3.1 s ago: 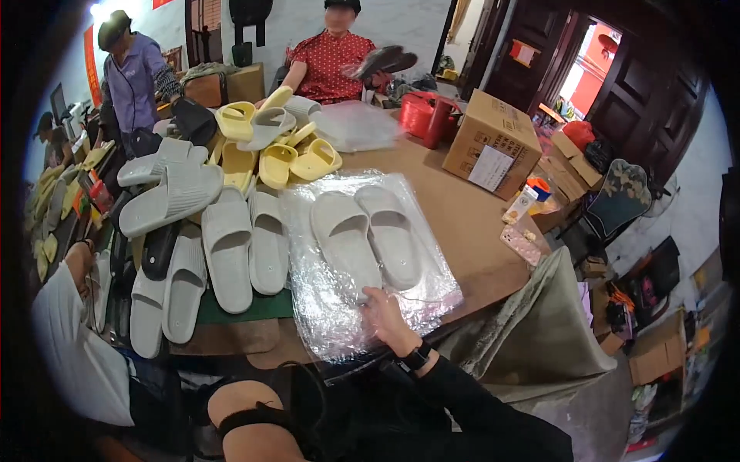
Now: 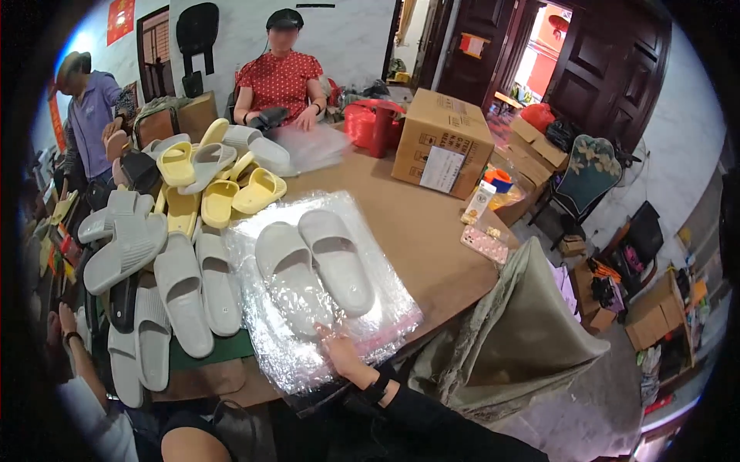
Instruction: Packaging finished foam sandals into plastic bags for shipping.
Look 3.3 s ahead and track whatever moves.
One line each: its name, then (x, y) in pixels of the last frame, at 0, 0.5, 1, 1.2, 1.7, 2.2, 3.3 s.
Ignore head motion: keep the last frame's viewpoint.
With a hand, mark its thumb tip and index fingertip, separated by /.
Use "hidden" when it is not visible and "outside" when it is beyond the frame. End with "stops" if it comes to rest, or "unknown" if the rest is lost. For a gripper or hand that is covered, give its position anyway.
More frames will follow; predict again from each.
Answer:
right hand: (314, 336)/(315, 332) (321, 333)/(323, 318) (335, 320)/(344, 302) (331, 324)/(339, 305) (332, 323)/(340, 302) (331, 321)/(338, 303) (342, 305)/(338, 296)

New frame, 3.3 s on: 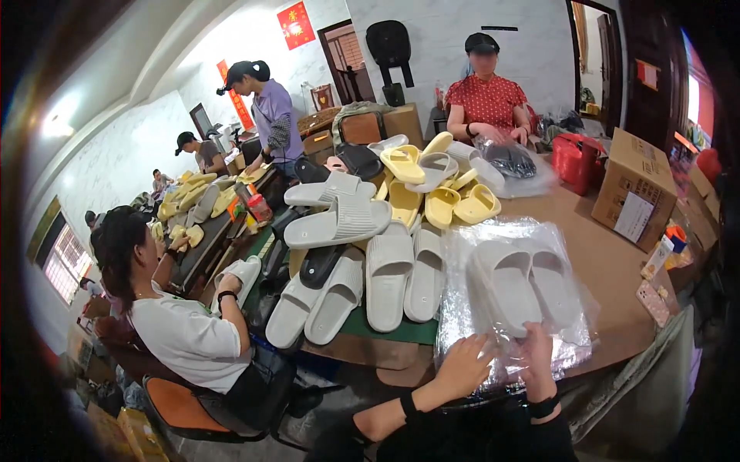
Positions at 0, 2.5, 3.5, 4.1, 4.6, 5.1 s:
bagged pair of grey foam sandals: (526, 285) (599, 263) stops
pair of grey foam sandals: (406, 275) (406, 275) (405, 268) (401, 227) (543, 272) (514, 297)
left hand: (487, 367)/(492, 352) (573, 433)/(582, 449) (375, 309)/(366, 302) (358, 299)/(336, 288) (474, 306)/(471, 282) (471, 325)/(472, 322)
right hand: (527, 324)/(525, 316) (502, 354)/(507, 334) (490, 354)/(498, 335) (488, 351)/(498, 333) (477, 355)/(491, 336) (475, 357)/(493, 339)

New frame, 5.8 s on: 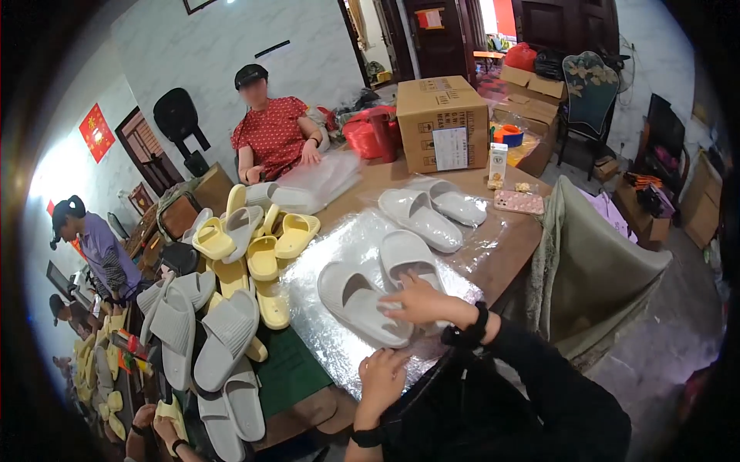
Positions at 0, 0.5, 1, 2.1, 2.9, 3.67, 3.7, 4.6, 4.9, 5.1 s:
pair of grey foam sandals: (386, 289) (379, 288) (382, 353) (429, 400) (431, 363) (439, 338) (438, 341) (438, 356) (444, 344) (444, 331)
clear plastic bag: (376, 300) (376, 300) (376, 300) (376, 300) (364, 293) (359, 302) stops
left hand: (404, 370)/(410, 356) (412, 376)/(415, 359) (393, 384)/(391, 356) (403, 375)/(388, 352) (351, 348)/(351, 345) (356, 343)/(358, 339) (356, 342)/(358, 338) (362, 347)/(357, 340) (363, 362)/(362, 332) (372, 353)/(367, 327)
right hand: (386, 317)/(381, 301) (359, 298)/(362, 274) (414, 362)/(382, 332) (479, 402)/(428, 392) (483, 382)/(440, 362) (452, 371)/(438, 346) (451, 373)/(436, 348) (468, 384)/(447, 366) (468, 372)/(451, 351) (459, 366)/(448, 342)

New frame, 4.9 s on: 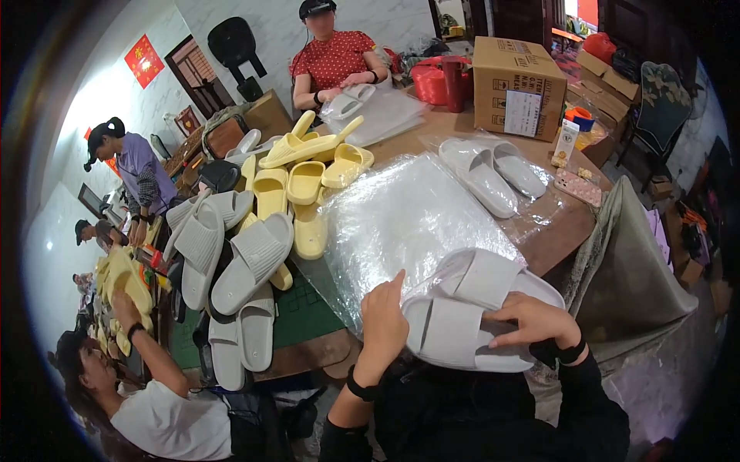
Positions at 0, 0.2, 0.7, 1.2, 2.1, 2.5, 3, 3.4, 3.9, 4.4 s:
pair of grey foam sandals: (481, 311) (488, 297) (494, 320) (467, 295) (452, 267) (452, 259) (444, 246) (433, 252) (425, 238) (425, 238)
clear plastic bag: (407, 243) (408, 241) (427, 246) (429, 247) (447, 252) (434, 251) (426, 244) (423, 251) stops
left hand: (394, 308)/(402, 276) (406, 301)/(408, 273) (442, 306)/(444, 282) (458, 327)/(466, 301) (419, 327)/(364, 292) (399, 304)/(385, 283) (417, 316)/(398, 295) (418, 318)/(407, 304) (400, 322)/(397, 306) (404, 323)/(399, 307)
right hand: (495, 348)/(485, 320) (488, 338)/(485, 309) (460, 363)/(459, 339) (455, 339)/(457, 319) (428, 286)/(434, 255) (409, 272)/(428, 242) (404, 259)/(423, 229) (431, 303)/(431, 271) (452, 320)/(449, 282) (454, 305)/(464, 299)

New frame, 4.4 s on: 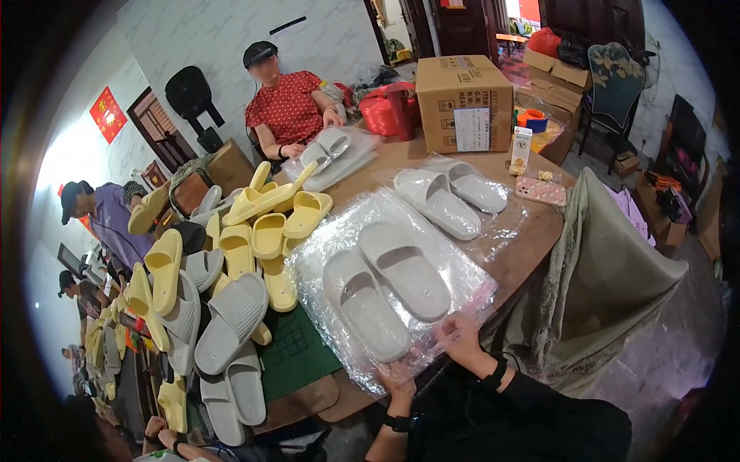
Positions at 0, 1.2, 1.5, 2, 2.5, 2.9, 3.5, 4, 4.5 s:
left hand: (388, 358)/(381, 343) (395, 350)/(401, 348) stops
right hand: (433, 333)/(442, 325) (404, 361)/(399, 343) (416, 353)/(415, 341) (437, 329)/(440, 322) (434, 326)/(435, 311) (432, 331)/(432, 317) (407, 356)/(403, 341) (410, 357)/(404, 337) (412, 352)/(410, 332)

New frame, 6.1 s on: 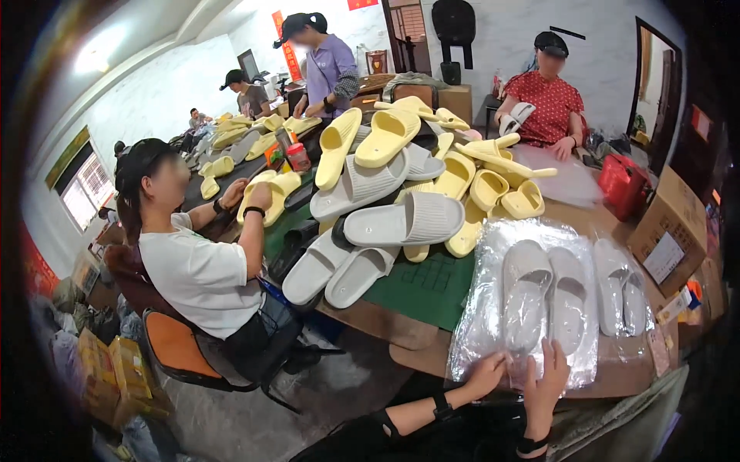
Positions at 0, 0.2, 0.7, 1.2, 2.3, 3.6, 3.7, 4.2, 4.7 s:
pair of grey foam sandals: (545, 298) (545, 298) (547, 308) (548, 301) (539, 292) (620, 251) stops
clear plastic bag: (541, 303) (543, 304) (547, 310) (548, 305) (545, 298) (623, 255) stops
left hand: (507, 360)/(513, 357) (518, 358)/(523, 358) (539, 379)/(543, 369) (515, 364)/(523, 348) (504, 371)/(505, 353) (500, 360)/(509, 345) (496, 350)/(506, 337) (449, 273)/(452, 258) (381, 171)/(362, 160)
right hand: (536, 359)/(550, 341) (536, 373)/(538, 369) (562, 365)/(539, 362) (558, 353)/(554, 350) (596, 334)/(577, 328) (509, 354)/(522, 338) (509, 354)/(522, 339) unknown

